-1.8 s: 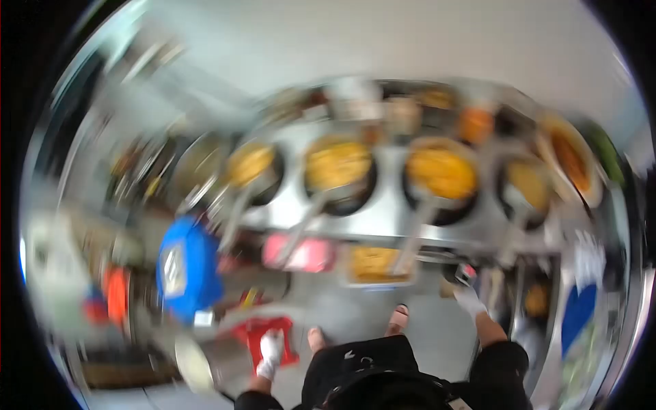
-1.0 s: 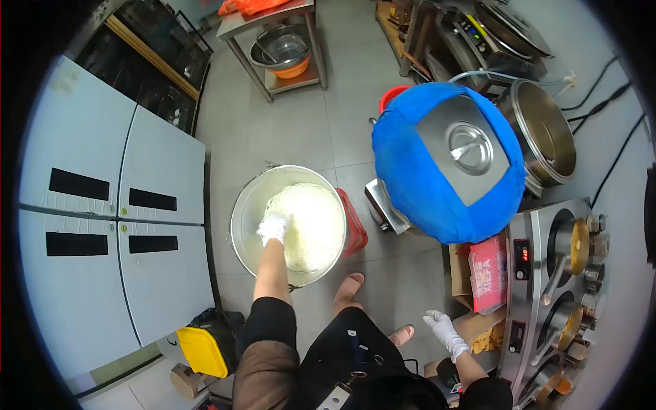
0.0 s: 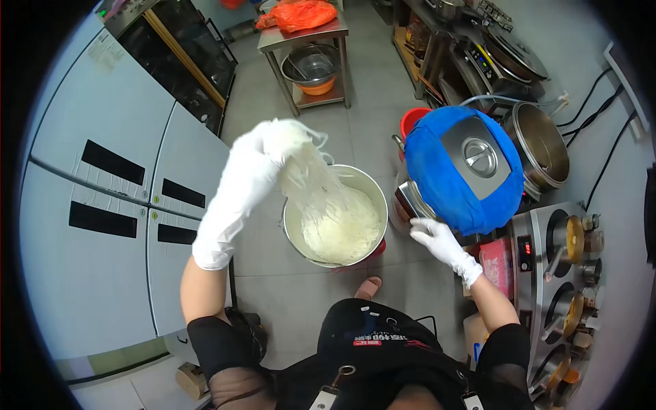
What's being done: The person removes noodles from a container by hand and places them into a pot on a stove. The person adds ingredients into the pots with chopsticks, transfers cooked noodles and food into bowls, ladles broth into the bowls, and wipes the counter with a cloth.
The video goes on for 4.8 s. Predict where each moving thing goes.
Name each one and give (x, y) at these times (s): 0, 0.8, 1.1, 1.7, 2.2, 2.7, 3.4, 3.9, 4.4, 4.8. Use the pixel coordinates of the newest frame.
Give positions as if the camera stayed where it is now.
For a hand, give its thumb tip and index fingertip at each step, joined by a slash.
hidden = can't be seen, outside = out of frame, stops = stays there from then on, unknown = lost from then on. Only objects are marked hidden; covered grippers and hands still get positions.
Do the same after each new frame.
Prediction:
bunch of white rice noodles: (305, 169) (296, 179) (324, 195) (318, 176) (280, 93) (282, 108) (322, 177) (272, 123) (533, 244) hidden
left hand: (299, 144)/(299, 138) (283, 148)/(291, 144) (325, 192)/(331, 180) (330, 182)/(330, 161) (281, 67)/(277, 36) (289, 78)/(291, 53) (325, 169)/(328, 156) (266, 92)/(275, 75) (550, 208)/(543, 175) unknown
right hand: (413, 239)/(414, 222) (339, 209)/(344, 202) (329, 200)/(339, 199) (351, 194)/(357, 174) (331, 225)/(369, 153) (315, 202)/(320, 193) (345, 230)/(369, 177) (335, 192)/(336, 194) (549, 211)/(524, 225) unknown

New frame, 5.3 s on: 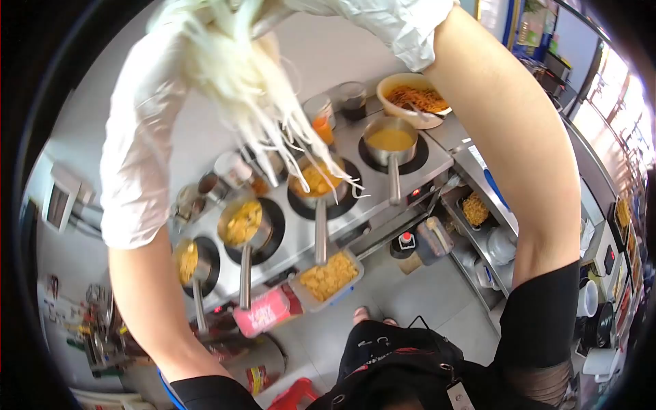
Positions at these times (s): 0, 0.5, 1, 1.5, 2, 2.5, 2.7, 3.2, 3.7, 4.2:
bunch of white rice noodles: (246, 82) (383, 50) (389, 134) (391, 143) stops
left hand: (180, 34)/(197, 27) (372, 16)/(374, 17) (392, 120)/(392, 119) (405, 118)/(398, 115) (572, 240)/(571, 237) (618, 277)/(617, 275) (624, 283)/(623, 282) (627, 320)/(625, 317) (627, 325)/(625, 323) (627, 325)/(624, 324)
right hand: outside (389, 13)/(383, 18) (394, 121)/(395, 123) (507, 206)/(504, 210) (605, 335)/(602, 332) unknown

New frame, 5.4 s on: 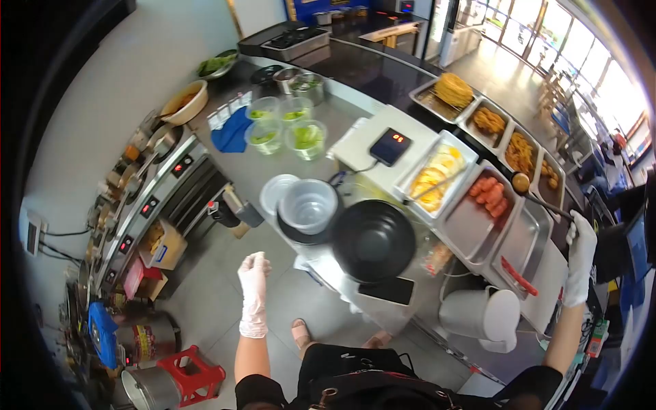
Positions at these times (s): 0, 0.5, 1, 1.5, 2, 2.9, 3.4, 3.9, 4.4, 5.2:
small black ladle: (541, 200) (358, 241) (159, 133) (142, 135) (148, 138) hidden hidden hidden hidden hidden
brown braised egg: (521, 182) (371, 226) (173, 135) (147, 138) hidden hidden hidden hidden hidden hidden
left hand: (260, 253)/(263, 255) (174, 263)/(179, 265) (142, 244)/(146, 246) (131, 217)/(134, 218) (140, 199)/(143, 202) unknown
right hand: (576, 215)/(571, 212) (416, 250)/(413, 248) (164, 114)/(166, 117) (145, 134)/(146, 132) (159, 134)/(156, 134) unknown

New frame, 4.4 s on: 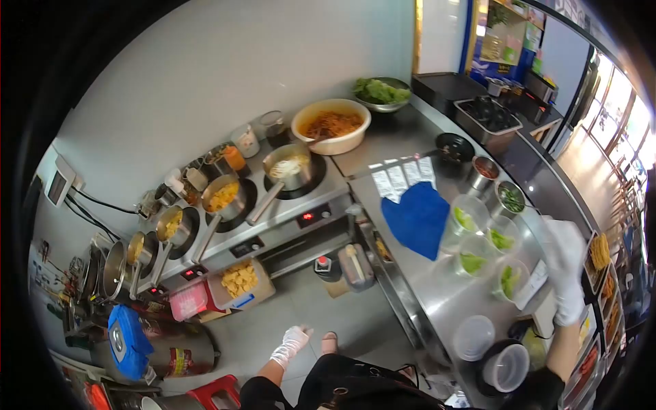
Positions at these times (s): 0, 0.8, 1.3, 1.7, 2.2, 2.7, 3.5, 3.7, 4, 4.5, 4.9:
pair of long dark chopsticks: (322, 136) (334, 138) (250, 110) (223, 133) (264, 116) (203, 130) (194, 143) (195, 143) (195, 143) (191, 137) (219, 117)
clump of dark wood ear mushroom strips: hidden hidden hidden hidden hidden hidden (196, 166) (201, 170) (198, 169) (191, 159) (214, 133)
left hand: (312, 331)/(306, 330) (235, 242)/(238, 242) (196, 208)/(200, 208) (170, 220)/(173, 221) (173, 216)/(177, 216) (170, 221)/(173, 221) (164, 228)/(167, 228) (167, 229)/(169, 227) (167, 228)/(170, 227) (165, 226)/(169, 225) (172, 210)/(175, 208)
right hand: (551, 240)/(547, 223) (322, 129)/(324, 128) (249, 102)/(249, 104) (209, 137)/(212, 138) (255, 110)/(257, 112) (197, 130)/(198, 129) (186, 145)/(187, 147) (188, 145)/(189, 146) (188, 143)/(190, 144) (183, 137)/(185, 139) (213, 110)/(215, 113)

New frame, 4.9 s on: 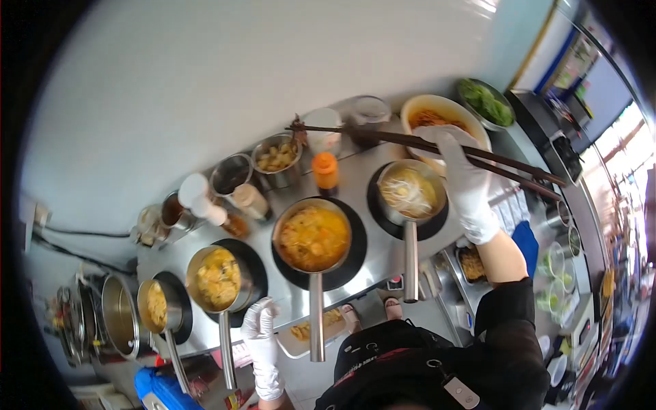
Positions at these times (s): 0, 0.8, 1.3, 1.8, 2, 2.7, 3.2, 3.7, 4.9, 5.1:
pair of long dark chopsticks: (430, 150) (460, 226) (412, 219) (412, 215) (409, 215) (413, 216) (417, 214) (419, 215) (495, 194) (495, 203)
clump of dark wood ear mushroom strips: (297, 128) (395, 191) stops
long metal spoon: (448, 160) (448, 160) (451, 118) (436, 121) (442, 138) (454, 136) (458, 138) (475, 150) (462, 159) (462, 159)
scoop of orange shredded bamboo shoots: hidden hidden hidden hidden hidden hidden (421, 143) (428, 152) (419, 202) (419, 202)
left hand: (270, 310)/(270, 301) (455, 204)/(460, 208) (408, 207)/(414, 212) (406, 204)/(412, 209) (405, 205)/(412, 209) (410, 204)/(415, 208) (412, 201)/(418, 204) (414, 199)/(419, 204) (465, 202)/(464, 200) (418, 256)/(401, 248)
right hand: (439, 137)/(424, 137) (487, 199)/(479, 182) (457, 139)/(459, 132) (446, 136)/(446, 134) (451, 138)/(451, 138) (463, 129)/(459, 131) (471, 131)/(468, 133) (496, 144)/(489, 146) (501, 206)/(499, 198) (494, 206)/(491, 200)

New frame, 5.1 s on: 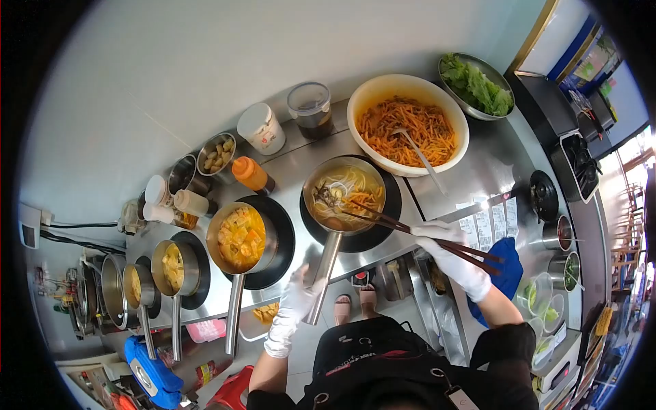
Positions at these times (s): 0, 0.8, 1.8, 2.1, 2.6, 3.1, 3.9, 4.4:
pair of long dark chopsticks: (422, 235) (415, 258) (244, 243) (251, 253) (266, 309) (255, 283) (152, 281) (152, 298)
steel saucepan of orange soup: (240, 237) (240, 237) (237, 238) (236, 239) (222, 241) (239, 243) (240, 236) (240, 236)
left hand: (323, 278)/(308, 265) (327, 290)/(329, 289) (255, 323)/(258, 318) (255, 327)/(257, 321) (227, 361)/(231, 351) (247, 334)/(249, 329) (172, 339)/(180, 335) (182, 345)/(183, 339)
right hand: (419, 238)/(416, 229) (409, 255)/(408, 248) (240, 249)/(239, 245) (245, 257)/(242, 251) (255, 313)/(249, 301) (247, 286)/(245, 279) (150, 283)/(153, 282) (152, 303)/(149, 297)

